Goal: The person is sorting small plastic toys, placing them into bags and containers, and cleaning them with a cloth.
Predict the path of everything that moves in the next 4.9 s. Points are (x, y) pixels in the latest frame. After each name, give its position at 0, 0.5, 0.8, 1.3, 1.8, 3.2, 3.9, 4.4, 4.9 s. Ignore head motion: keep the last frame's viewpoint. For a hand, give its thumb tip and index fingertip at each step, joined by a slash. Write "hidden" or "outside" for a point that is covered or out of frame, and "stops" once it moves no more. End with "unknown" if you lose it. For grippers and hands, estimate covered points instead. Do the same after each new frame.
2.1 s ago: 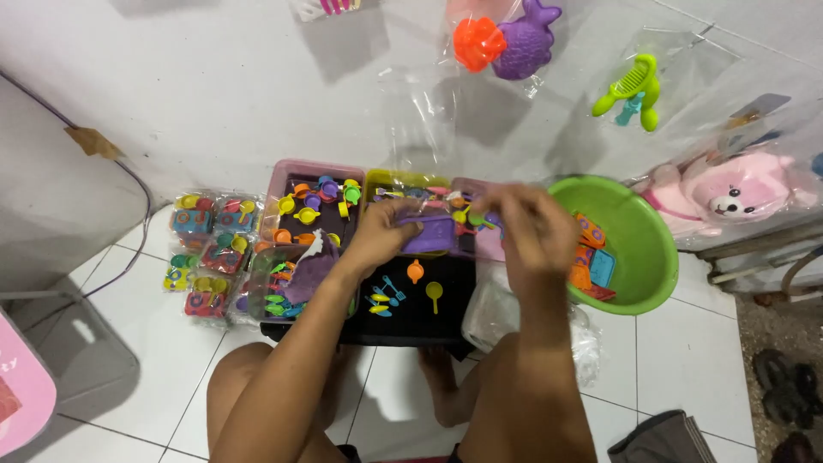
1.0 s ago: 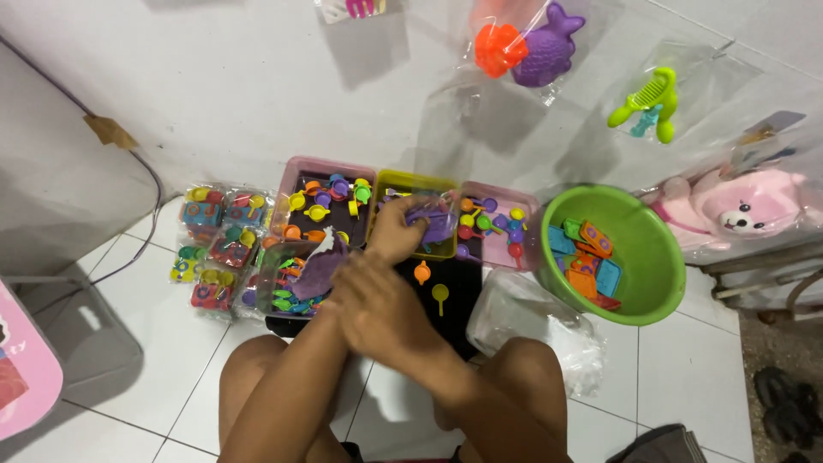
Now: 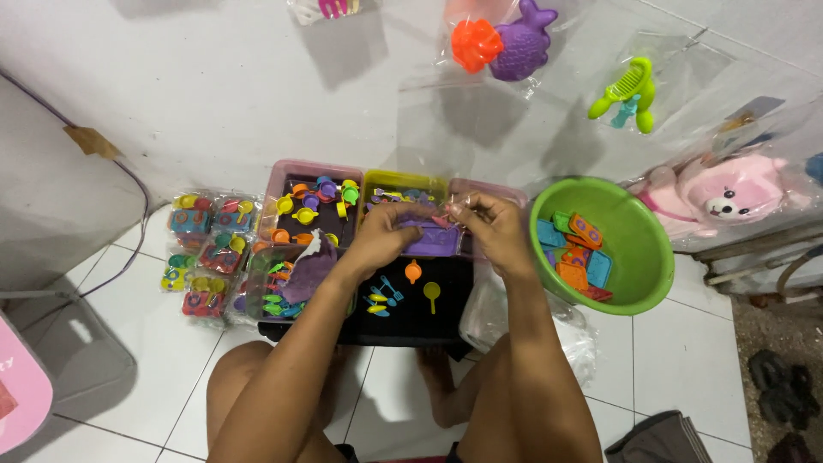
clear plastic bag with purple toy tray: (435, 219) (433, 219) (433, 219) (434, 218) (433, 213) (403, 186) (403, 181) (423, 214) (443, 222)
pair of yellow toy corn cobs: (378, 304) (378, 304) (378, 304) (378, 304) (378, 304) hidden (394, 281) (479, 197) (459, 211)
left hand: (418, 236)/(433, 215) (421, 235)/(436, 216) (420, 235)/(433, 218) (419, 232)/(431, 213) (420, 232)/(432, 211) (381, 176)/(398, 176) (381, 179)/(398, 169) (406, 208)/(419, 193) (418, 204)/(431, 190)
right hand: (451, 206)/(454, 209) (453, 204)/(454, 200) (454, 208)/(454, 191) (453, 213)/(458, 194) (457, 207)/(461, 195) (377, 298)/(368, 295) (406, 282)/(402, 274) (495, 196)/(494, 193) (460, 210)/(467, 208)

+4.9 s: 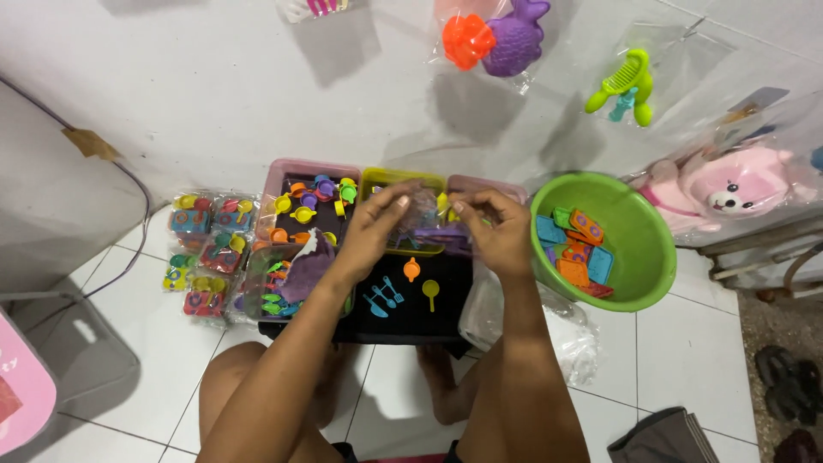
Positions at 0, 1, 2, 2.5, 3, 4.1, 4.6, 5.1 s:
clear plastic bag with purple toy tray: (436, 219) (428, 231) (422, 229) (437, 230) (441, 234) (434, 222) stops
pair of yellow toy corn cobs: (446, 207) (485, 176) (431, 217) (446, 211) (451, 218) (438, 212) (434, 216) (430, 223)
left hand: (409, 200)/(423, 186) (420, 217)/(427, 214) (406, 202)/(419, 197) (426, 262)/(433, 219) (425, 253)/(444, 238) (418, 244)/(431, 222) (407, 239)/(422, 219) (413, 224)/(427, 214)
right hand: (453, 206)/(460, 203) (501, 184)/(516, 176) (442, 215)/(442, 196) (463, 198)/(465, 188) (466, 193)/(463, 183) (454, 202)/(454, 192) (446, 210)/(450, 202) (445, 209)/(450, 202)

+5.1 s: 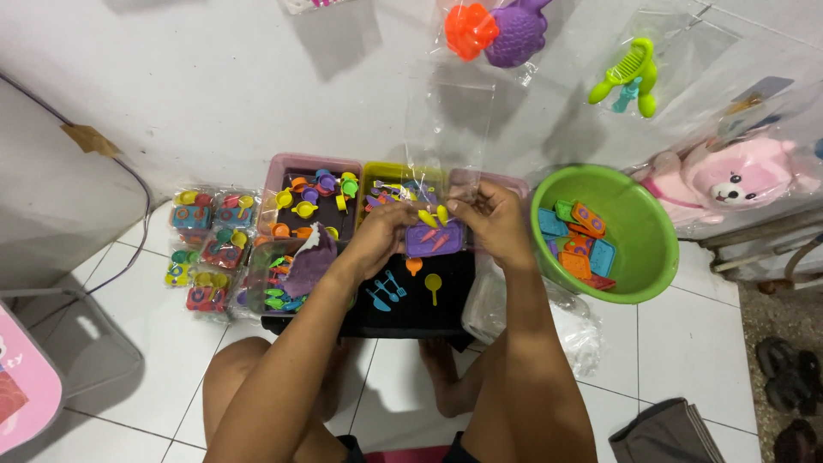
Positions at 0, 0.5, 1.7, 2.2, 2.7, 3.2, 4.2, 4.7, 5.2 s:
clear plastic bag with purple toy tray: (436, 216) (435, 216) (435, 213) (435, 213) (437, 210) (434, 211) (412, 211) (388, 201) (380, 189)
pair of yellow toy corn cobs: (435, 216) (430, 216) (424, 218) (426, 217) (427, 225) (424, 233) (400, 231) (378, 226) (373, 218)
left hand: (415, 218)/(429, 208) (408, 214)/(424, 206) (426, 242)/(433, 195) (436, 242)/(435, 196) (421, 235)/(432, 197) (419, 223)/(432, 196) (392, 176)/(415, 165) (361, 162)/(383, 151) (353, 156)/(377, 142)
right hand: (448, 203)/(453, 195) (444, 219)/(450, 193) (443, 214)/(449, 197) (440, 219)/(447, 197) (440, 218)/(446, 206) (454, 197)/(453, 185) (442, 205)/(442, 190) (398, 272)/(392, 268) (390, 283)/(384, 276)

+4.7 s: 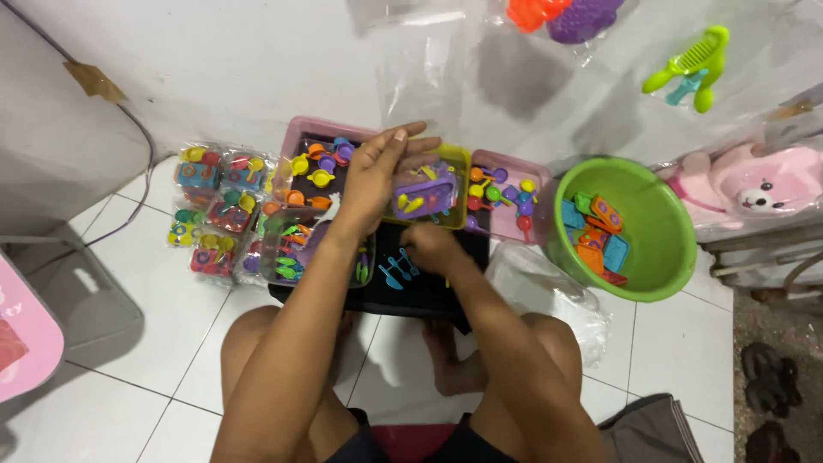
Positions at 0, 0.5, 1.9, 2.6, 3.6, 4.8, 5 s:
clear plastic bag with purple toy tray: (422, 177) (417, 165) (444, 242) (464, 243) (466, 245) (477, 225) (484, 222)
pair of yellow toy corn cobs: (409, 203) (406, 195) (408, 258) (421, 268) (424, 269) (443, 254) (450, 252)
set of blue toy utensils: (397, 269) (389, 268) (591, 143) (568, 177) (570, 172) (525, 197) (533, 194)
left hand: (398, 134)/(420, 124) (393, 127)/(417, 114) (450, 205)/(468, 212) (468, 222)/(476, 229) (472, 225)/(484, 234) (469, 207)/(487, 205) (467, 201)/(489, 202)
right hand: (412, 252)/(406, 247) (402, 262)/(397, 255) (588, 141)/(615, 142) (574, 163)/(572, 164) (564, 177)/(577, 174) (550, 177)/(583, 135) (556, 180)/(562, 134)

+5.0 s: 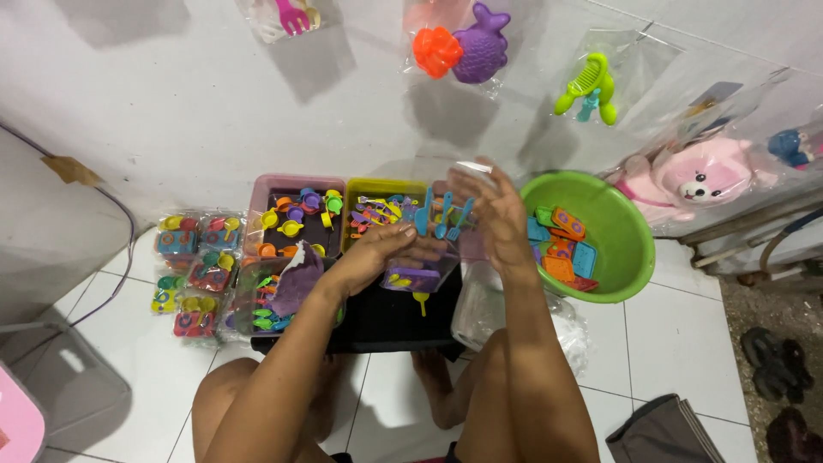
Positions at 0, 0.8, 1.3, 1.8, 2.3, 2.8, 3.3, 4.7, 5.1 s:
clear plastic bag with purple toy tray: (427, 248) (428, 253) (414, 238) (414, 224) (412, 221) (410, 211) (412, 213) (405, 227) (421, 221)
pair of yellow toy corn cobs: (400, 280) (408, 281) (404, 265) (405, 249) (398, 241) (397, 240) (394, 243) (386, 252) (409, 250)
set of blue toy utensils: (442, 217) (428, 251) (414, 225) (415, 202) (413, 202) (409, 195) (415, 195) (407, 213) (417, 204)
left hand: (410, 231)/(434, 228) (418, 275)/(433, 253) (410, 257)/(418, 231) (403, 235)/(412, 227) (398, 214)/(399, 207) (396, 215)/(399, 217) (399, 214)/(392, 201) (385, 206)/(385, 195) (410, 241)/(409, 213)
right hand: (478, 201)/(483, 159) (458, 192)/(456, 174) (430, 242)/(429, 208) (422, 220)/(434, 213) (421, 221)/(433, 212) (418, 220)/(428, 208) (414, 221)/(421, 209) (427, 203)/(430, 202) (441, 194)/(444, 195)

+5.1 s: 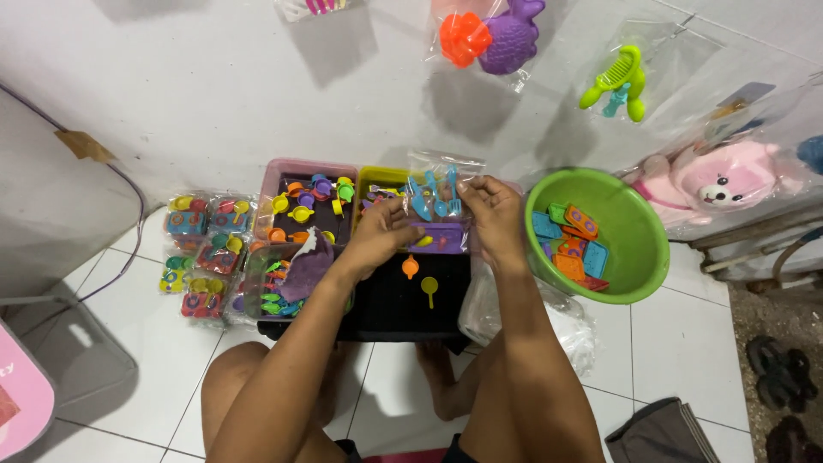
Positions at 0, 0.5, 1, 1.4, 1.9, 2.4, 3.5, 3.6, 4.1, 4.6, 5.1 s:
clear plastic bag with purple toy tray: (436, 212) (433, 209) (434, 215) (439, 218) (442, 219) (441, 219) (445, 221) stops
set of blue toy utensils: (433, 194) (428, 196) (429, 201) (434, 204) (435, 210) (436, 210) (440, 221) (438, 222) (439, 224) (440, 229) (443, 235)
left hand: (424, 232)/(424, 204) (415, 225)/(418, 206) (416, 223)/(419, 203) (414, 231)/(423, 214) (416, 233)/(428, 221) (414, 229)/(429, 213) (433, 249)/(430, 212) stops
right hand: (459, 185)/(461, 186) (447, 201)/(454, 189) (454, 193)/(455, 190) (456, 194)/(463, 180) (444, 201)/(451, 185) (457, 186)/(458, 183) (455, 190)/(458, 181) (449, 195)/(454, 182) (442, 207)/(450, 191) (441, 209)/(451, 202) (439, 217)/(445, 205)

